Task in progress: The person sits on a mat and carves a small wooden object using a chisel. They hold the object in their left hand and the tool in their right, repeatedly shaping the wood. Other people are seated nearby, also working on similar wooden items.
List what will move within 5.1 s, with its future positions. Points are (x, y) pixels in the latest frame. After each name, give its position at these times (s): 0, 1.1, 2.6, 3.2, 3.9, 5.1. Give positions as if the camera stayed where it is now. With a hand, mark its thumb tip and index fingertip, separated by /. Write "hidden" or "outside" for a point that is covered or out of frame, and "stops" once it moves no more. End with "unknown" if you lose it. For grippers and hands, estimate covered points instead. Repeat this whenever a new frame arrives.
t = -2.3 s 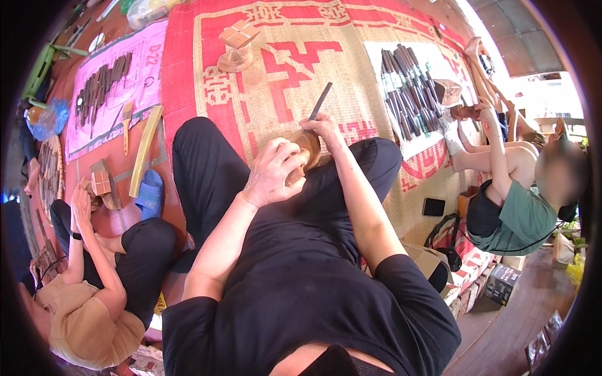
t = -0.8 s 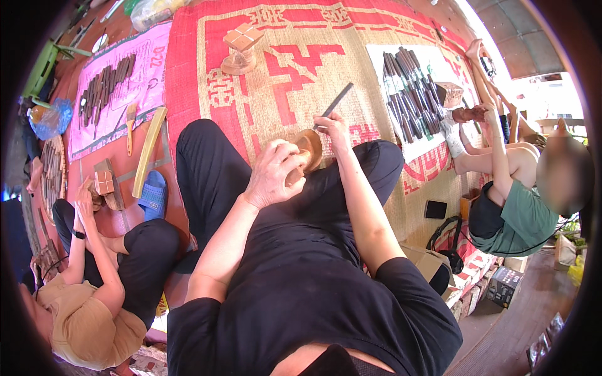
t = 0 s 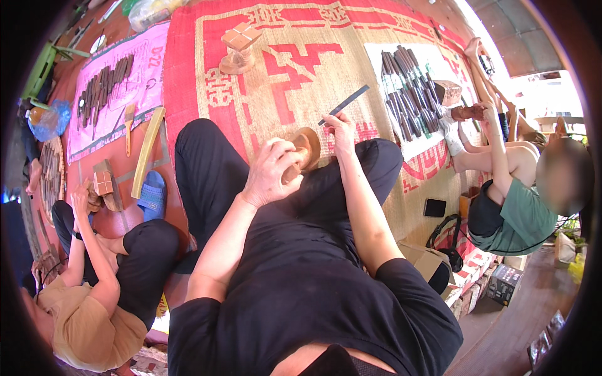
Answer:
flat metal chisel: (342, 105) (335, 118) (335, 113) (338, 112) (343, 116) (344, 118)
left hand: (297, 176)/(300, 159) (293, 172)/(294, 155) (295, 172)/(296, 155) (297, 173)/(297, 156) (293, 168)/(293, 153) (289, 164)/(287, 148)
right hand: (324, 117)/(327, 117) (316, 128)/(315, 128) (316, 120)/(315, 117) (320, 119)/(319, 115) (324, 120)/(323, 116) (324, 123)/(324, 119)

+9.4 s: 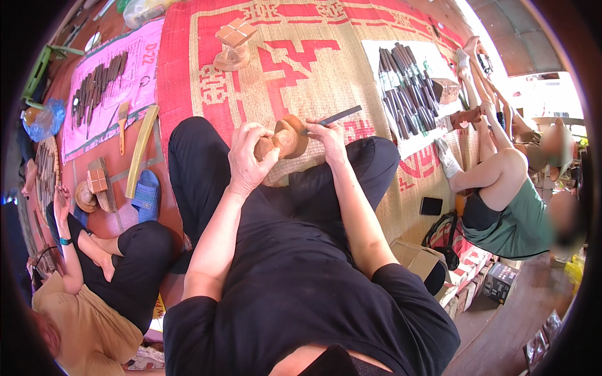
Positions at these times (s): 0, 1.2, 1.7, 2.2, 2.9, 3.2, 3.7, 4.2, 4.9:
carved wooden figurine: (284, 140) (284, 140) (285, 126) (277, 125) (291, 125) (288, 139) (284, 144) stops
flat metal chisel: (333, 118) (330, 123) (330, 123) (327, 120) (326, 118) (327, 119) (314, 118) (326, 117) (314, 114)
left hand: (277, 150)/(270, 136) (278, 146)/(271, 132) (294, 119)/(274, 91) (255, 111)/(255, 102) (293, 133)/(289, 96) (292, 139)/(277, 112) (282, 152)/(273, 128) (291, 157)/(280, 132) (291, 157)/(281, 132)
right hand: (314, 123)/(315, 120) (312, 127)/(312, 122) (316, 124)/(315, 124) (310, 125)/(308, 122) (309, 121)/(307, 118) (307, 120)/(306, 120) (299, 123)/(300, 120) (304, 122)/(304, 121) (298, 120)/(297, 118)

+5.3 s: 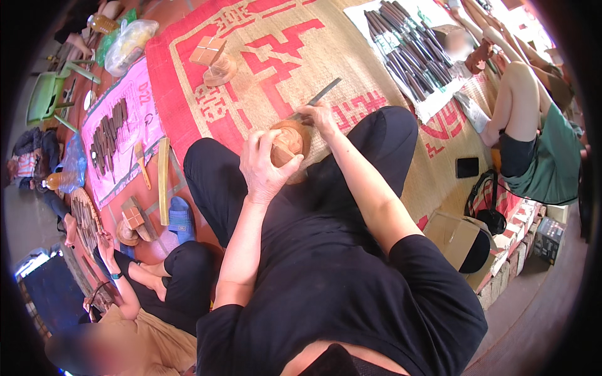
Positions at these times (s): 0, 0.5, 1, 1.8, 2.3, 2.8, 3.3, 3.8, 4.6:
flat metal chisel: (316, 98) (326, 97) (315, 103) (323, 105) (336, 104) (328, 105) (333, 104) (332, 105) (327, 108)
right hand: (299, 110)/(300, 109) (308, 107)/(307, 106) (299, 116)/(298, 115) (309, 115)/(310, 115) (314, 113)/(315, 111) (309, 115)/(315, 115) stops

